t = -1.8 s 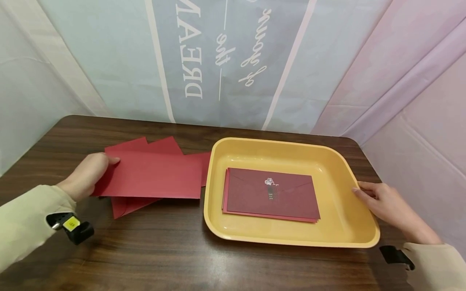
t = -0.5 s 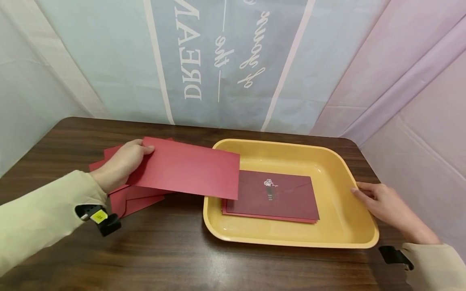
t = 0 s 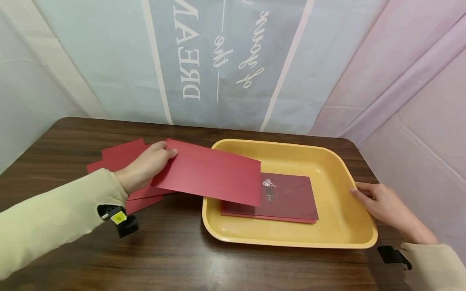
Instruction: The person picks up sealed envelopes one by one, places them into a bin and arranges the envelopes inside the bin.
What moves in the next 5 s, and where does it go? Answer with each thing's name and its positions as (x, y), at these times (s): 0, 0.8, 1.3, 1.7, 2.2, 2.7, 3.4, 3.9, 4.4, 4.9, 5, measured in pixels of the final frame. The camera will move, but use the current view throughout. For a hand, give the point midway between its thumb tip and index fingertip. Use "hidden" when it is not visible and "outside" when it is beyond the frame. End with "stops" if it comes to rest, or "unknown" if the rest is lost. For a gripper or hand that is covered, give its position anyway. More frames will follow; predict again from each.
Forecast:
red envelope: (209, 173) (243, 180) (256, 185) (265, 189) (271, 193) (269, 197) stops
left hand: (173, 146) (213, 158) (228, 160) (238, 167) (242, 170) (238, 169) (238, 173) (241, 171) (226, 154) (185, 155) (178, 158)

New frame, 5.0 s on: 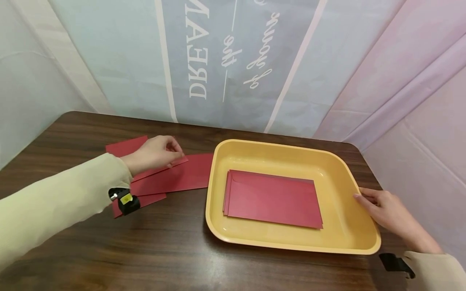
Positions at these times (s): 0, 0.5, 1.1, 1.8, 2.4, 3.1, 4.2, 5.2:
red envelope: (144, 172) (141, 165) (140, 165) (143, 178) (140, 182) (140, 188) (154, 190) (152, 188)
left hand: (184, 156) (158, 155) (152, 168) (156, 176) (155, 176) (154, 183) (142, 177) (130, 178)

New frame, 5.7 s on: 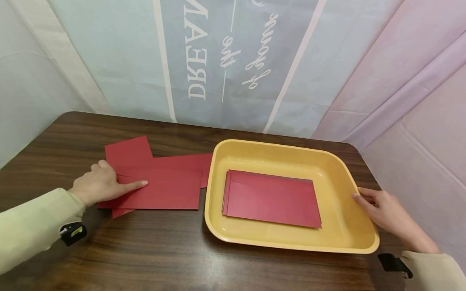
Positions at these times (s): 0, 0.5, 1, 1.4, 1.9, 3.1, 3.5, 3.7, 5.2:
red envelope: (151, 188) (150, 188) (146, 184) (151, 179) (152, 168) (191, 172) (211, 175) (217, 176) (267, 189)
left hand: (124, 183) (125, 181) (124, 180) (119, 171) (110, 158) (150, 151) (170, 154) (176, 154) (236, 165)

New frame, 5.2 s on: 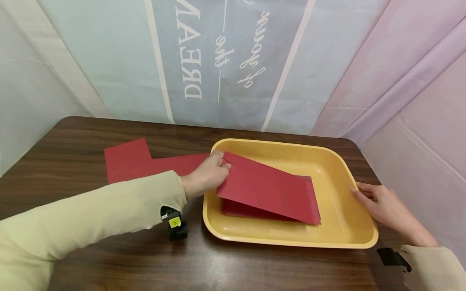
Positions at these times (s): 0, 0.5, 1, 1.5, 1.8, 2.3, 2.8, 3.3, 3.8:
red envelope: (264, 187) (271, 187) (273, 189) (270, 192) (271, 192) (270, 193) (271, 196) stops
left hand: (233, 164) (241, 165) (242, 168) (236, 164) (239, 170) (239, 172) (238, 174) (231, 160) (216, 152)

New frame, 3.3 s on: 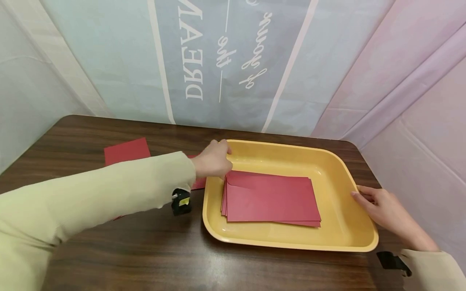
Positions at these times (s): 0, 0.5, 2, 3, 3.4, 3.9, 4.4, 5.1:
red envelope: (198, 184) (198, 184) (166, 174) (155, 189) (154, 189) (153, 190) (147, 193) (145, 197)
red envelope: (127, 152) (127, 152) (127, 152) (98, 183) (109, 219) (112, 222) (122, 247) (137, 248)
left hand: (232, 161) (217, 152) (190, 182) (187, 183) (190, 182) (186, 183) (173, 172) (155, 178)

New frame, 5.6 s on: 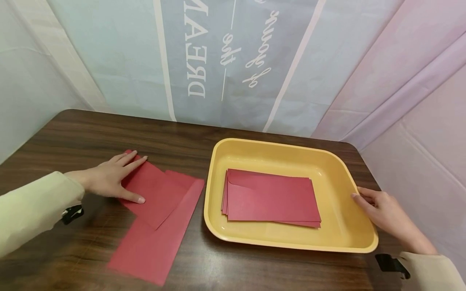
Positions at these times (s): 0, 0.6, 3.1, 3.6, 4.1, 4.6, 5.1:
red envelope: (145, 188) (140, 184) hidden (146, 165) (165, 160) (210, 176) (242, 181)
red envelope: (158, 230) (186, 202) stops

